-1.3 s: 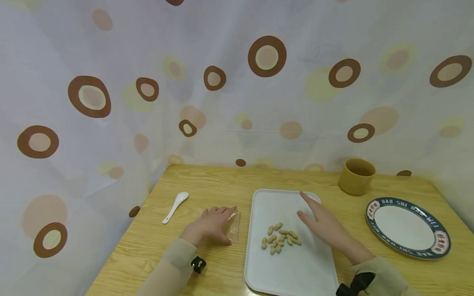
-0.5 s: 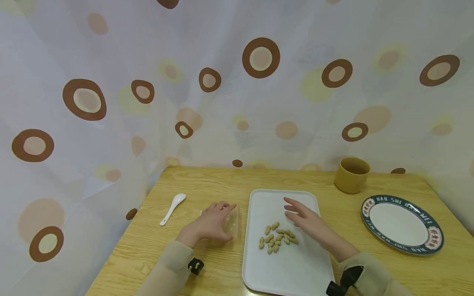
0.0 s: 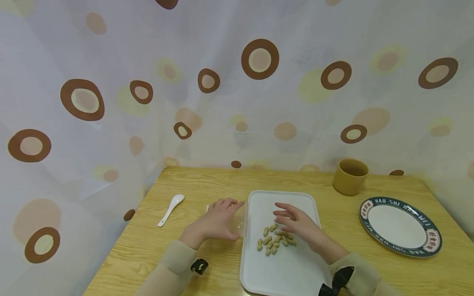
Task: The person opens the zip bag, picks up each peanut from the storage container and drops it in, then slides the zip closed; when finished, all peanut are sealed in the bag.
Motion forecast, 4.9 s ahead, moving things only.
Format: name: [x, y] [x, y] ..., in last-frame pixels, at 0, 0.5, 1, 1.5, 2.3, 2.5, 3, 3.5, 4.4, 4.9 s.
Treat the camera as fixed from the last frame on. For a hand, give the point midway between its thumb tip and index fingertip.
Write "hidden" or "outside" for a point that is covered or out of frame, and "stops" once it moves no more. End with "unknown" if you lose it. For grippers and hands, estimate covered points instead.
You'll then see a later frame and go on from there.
clear zip bag: [236, 222] [244, 220] [249, 220] [251, 221] [253, 221] [252, 221] [251, 225] stops
left hand: [247, 216] [255, 216] [259, 216] [262, 216] [263, 215] [260, 209] [260, 219] [259, 221] [245, 213] [247, 209]
right hand: [279, 208] [272, 210] [267, 210] [266, 212] [266, 213] [265, 214] [263, 214] [260, 216] [269, 218] [273, 213]

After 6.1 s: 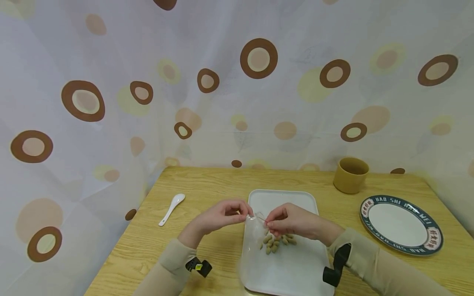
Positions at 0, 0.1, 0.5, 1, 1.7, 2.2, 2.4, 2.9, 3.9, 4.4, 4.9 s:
clear zip bag: [253, 236] [254, 236] [255, 234] [251, 233] [246, 220] stops
left hand: [251, 216] [252, 215] [250, 214] [248, 219] [259, 203] [258, 212] [258, 213] [261, 208] [257, 212] stops
right hand: [270, 224] [271, 223] [273, 219] [269, 220] [269, 210] [271, 209] [270, 210] [267, 211] [281, 215] [280, 218] [277, 219]

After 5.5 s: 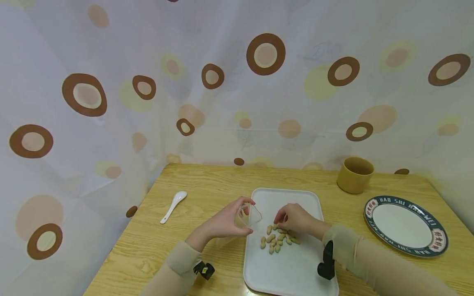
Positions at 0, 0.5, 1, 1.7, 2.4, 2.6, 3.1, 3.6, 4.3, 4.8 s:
peanut in shell: [276, 226] [278, 217] [274, 206] [257, 203] hidden hidden hidden hidden hidden hidden
right hand: [280, 223] [282, 214] [278, 203] [264, 200] [263, 199] [267, 199] [278, 203] [286, 213] [292, 226] [290, 230]

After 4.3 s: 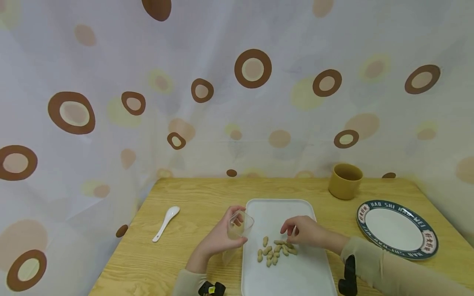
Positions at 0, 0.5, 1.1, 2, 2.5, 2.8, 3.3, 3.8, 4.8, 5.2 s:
peanut in shell: [289, 245] [288, 243] [284, 237] [275, 216] [260, 211] [254, 211] [246, 213] hidden hidden hidden
right hand: [288, 235] [286, 239] [286, 235] [276, 212] [266, 206] [261, 206] [254, 209] [258, 209] [280, 217] [287, 224]

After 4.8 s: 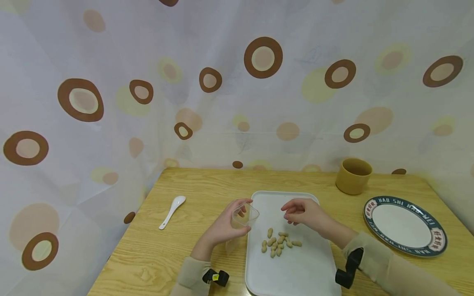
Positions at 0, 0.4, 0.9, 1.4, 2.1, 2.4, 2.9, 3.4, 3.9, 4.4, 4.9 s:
peanut in shell: [297, 243] [297, 243] [297, 243] [297, 243] [297, 228] [296, 222] [283, 209] [272, 205] [260, 207] [252, 214] hidden
right hand: [286, 211] [292, 218] [296, 229] [297, 236] [298, 221] [298, 215] [285, 202] [275, 199] [265, 202] [262, 203] [270, 205]

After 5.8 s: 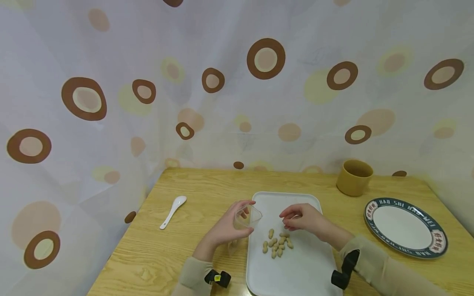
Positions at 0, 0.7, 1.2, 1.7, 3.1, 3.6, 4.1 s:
peanut in shell: [285, 235] [285, 235] [284, 235] [284, 235] [266, 205] [256, 209] hidden
right hand: [285, 217] [290, 227] [289, 230] [288, 231] [271, 202] [263, 205] [269, 206]

